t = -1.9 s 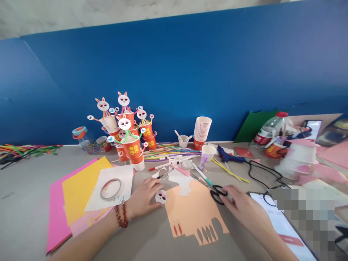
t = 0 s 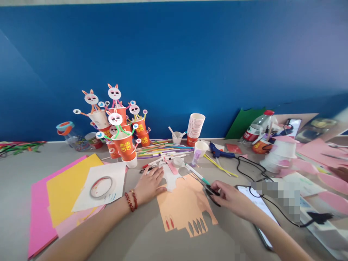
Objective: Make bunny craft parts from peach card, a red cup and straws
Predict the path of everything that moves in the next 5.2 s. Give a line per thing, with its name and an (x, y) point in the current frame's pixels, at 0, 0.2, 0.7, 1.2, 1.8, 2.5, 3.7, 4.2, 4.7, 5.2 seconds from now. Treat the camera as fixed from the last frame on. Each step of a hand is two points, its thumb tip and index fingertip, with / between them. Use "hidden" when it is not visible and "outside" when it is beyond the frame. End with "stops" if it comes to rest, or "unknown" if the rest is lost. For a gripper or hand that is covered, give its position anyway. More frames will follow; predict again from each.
peach card sheet: (185, 203) (185, 203) (185, 203) (185, 201) (183, 192) (183, 197) (178, 185) (182, 196) (168, 158) (167, 158)
black-handled scissors: (206, 186) (202, 196) (207, 206) outside (189, 240) (191, 243) (182, 218) (182, 228) (176, 196) (173, 185)
left hand: (167, 188)/(167, 173) (167, 184)/(167, 170) (163, 207)/(169, 194) (163, 210)/(165, 211) (160, 211)/(166, 218) (170, 215)/(176, 216) (166, 198)/(170, 199) (167, 212)/(173, 212) (158, 181)/(163, 186) (161, 177)/(166, 182)
right hand: (211, 195)/(213, 195) (204, 203)/(206, 203) (209, 217)/(209, 220) outside (192, 241)/(189, 260) (192, 253)/outside (185, 217)/(178, 236) (191, 239)/(179, 259) (183, 205)/(171, 214) (176, 189)/(173, 199)

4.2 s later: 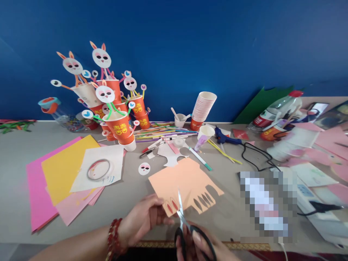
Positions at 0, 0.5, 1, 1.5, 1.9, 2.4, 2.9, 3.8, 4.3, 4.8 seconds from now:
peach card sheet: (184, 184) (169, 145) (169, 143) (168, 143) (169, 143) (168, 143) (168, 142) (169, 144) stops
black-handled scissors: (183, 221) (179, 188) (175, 175) (175, 179) stops
left hand: (167, 199)/(173, 199) (158, 169)/(164, 174) (161, 163)/(167, 169) (159, 166)/(165, 172) (159, 166)/(165, 170) (159, 166)/(165, 170) (159, 166)/(164, 171) (159, 166)/(163, 170) (158, 166)/(162, 171) (157, 166)/(161, 172)
right hand: (192, 229)/(177, 241) (186, 198)/(171, 202) (177, 177)/(173, 185) (175, 184)/(176, 189) (174, 185)/(177, 190) (174, 184)/(177, 191) (174, 184)/(177, 191) (174, 184)/(180, 191) (174, 185)/(181, 193) (175, 186)/(182, 194)

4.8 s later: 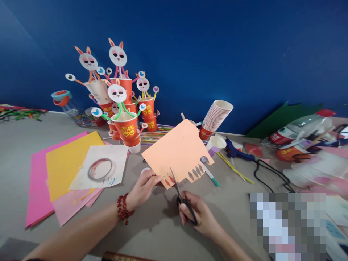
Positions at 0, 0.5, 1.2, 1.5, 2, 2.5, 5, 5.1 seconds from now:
peach card sheet: (177, 154) (178, 154) (179, 155) (179, 155) (180, 157) (181, 157) (187, 162) (182, 158)
left hand: (161, 176)/(165, 183) (161, 176)/(164, 182) (161, 176)/(167, 181) (162, 177)/(169, 183) (162, 175)/(170, 189) (162, 175)/(169, 188) (163, 174)/(169, 182) (162, 174)/(169, 179)

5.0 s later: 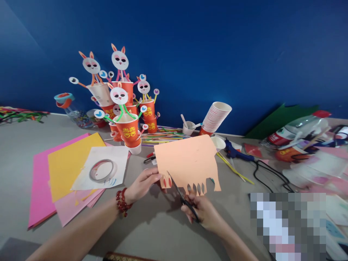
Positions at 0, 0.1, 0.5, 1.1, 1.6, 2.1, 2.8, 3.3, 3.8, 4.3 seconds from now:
peach card sheet: (187, 162) (183, 159) (183, 153) (180, 161) (183, 159) (182, 160) (182, 162) (181, 161) (181, 162) (176, 167)
left hand: (164, 174)/(169, 182) (163, 174)/(170, 180) (161, 173)/(168, 173) (164, 176)/(172, 181) (163, 176)/(171, 178) (163, 176)/(171, 180) (164, 176)/(171, 181) (163, 176)/(171, 180) (165, 175)/(172, 181) (164, 174)/(169, 185)

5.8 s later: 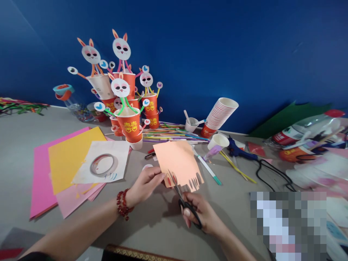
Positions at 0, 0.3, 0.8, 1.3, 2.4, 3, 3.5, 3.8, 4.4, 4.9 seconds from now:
left hand: (166, 172)/(171, 183) (166, 173)/(169, 184) (168, 173)/(174, 185) (168, 175)/(173, 187) (170, 177)/(173, 188) (170, 177)/(173, 190) (170, 177)/(173, 190) (170, 177)/(174, 189) (170, 178)/(175, 190) (166, 177)/(173, 176)

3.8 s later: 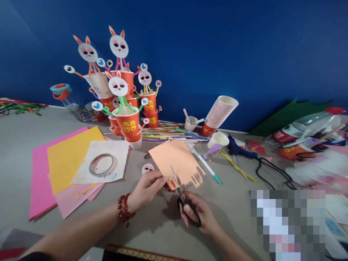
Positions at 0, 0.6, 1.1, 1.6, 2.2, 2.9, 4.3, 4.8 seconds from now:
peach card sheet: (176, 163) (177, 165) (177, 164) (179, 161) (178, 158) stops
left hand: (170, 176)/(173, 189) (170, 178)/(175, 189) (166, 176)/(172, 175) (166, 175)/(169, 178) (168, 177)/(173, 178) (167, 177)/(172, 182) stops

